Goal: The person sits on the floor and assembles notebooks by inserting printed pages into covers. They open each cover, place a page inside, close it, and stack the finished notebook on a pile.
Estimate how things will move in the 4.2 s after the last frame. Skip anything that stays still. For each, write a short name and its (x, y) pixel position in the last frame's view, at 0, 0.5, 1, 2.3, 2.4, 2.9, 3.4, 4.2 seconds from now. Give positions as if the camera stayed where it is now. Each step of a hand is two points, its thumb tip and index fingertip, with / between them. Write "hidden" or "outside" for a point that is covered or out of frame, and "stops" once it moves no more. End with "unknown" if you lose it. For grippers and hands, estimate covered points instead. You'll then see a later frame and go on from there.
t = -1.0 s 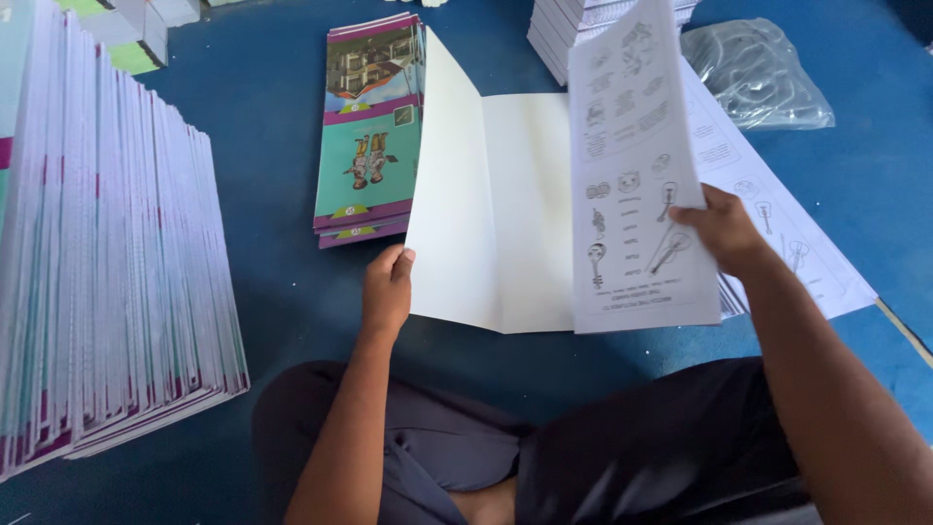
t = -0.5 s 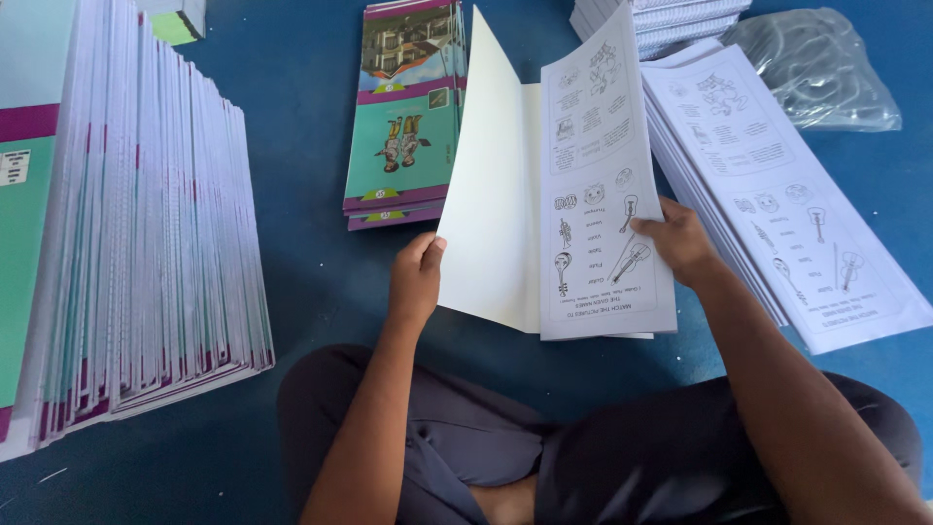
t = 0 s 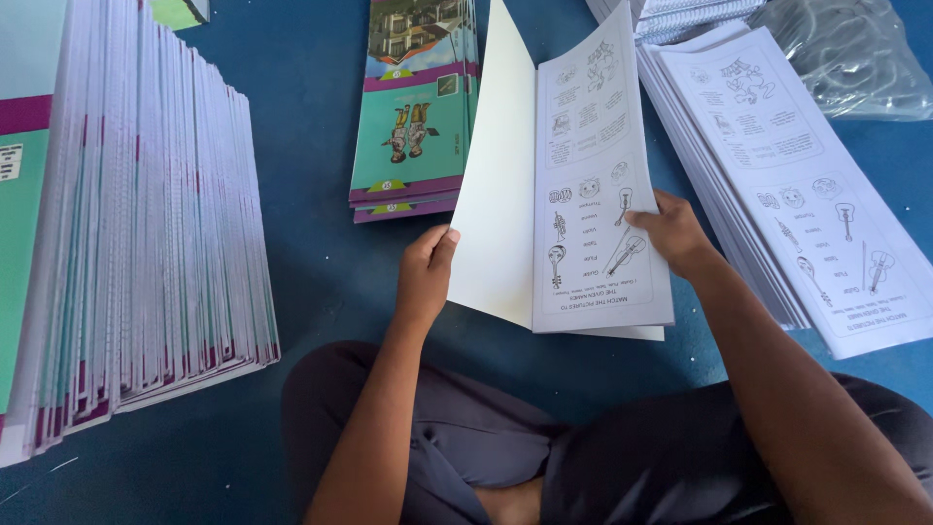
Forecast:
green and purple notebook cover with white inside: (506, 195) (543, 167) (597, 187) (599, 192) (600, 190) (628, 161) (625, 174) (663, 116)
left hand: (457, 232)/(462, 236) (493, 236)/(529, 245) (541, 302)/(560, 285) (543, 277)/(550, 263) (543, 279)/(551, 266) (540, 274)/(548, 272) (536, 277)/(544, 277) (581, 150)/(574, 125)
right hand: (624, 214)/(623, 199) (619, 217)/(619, 203) (614, 212)/(612, 211) (626, 201)/(616, 210) (621, 190)/(616, 201) (644, 154)/(656, 140) (638, 176)/(646, 162) (709, 152)/(701, 126)

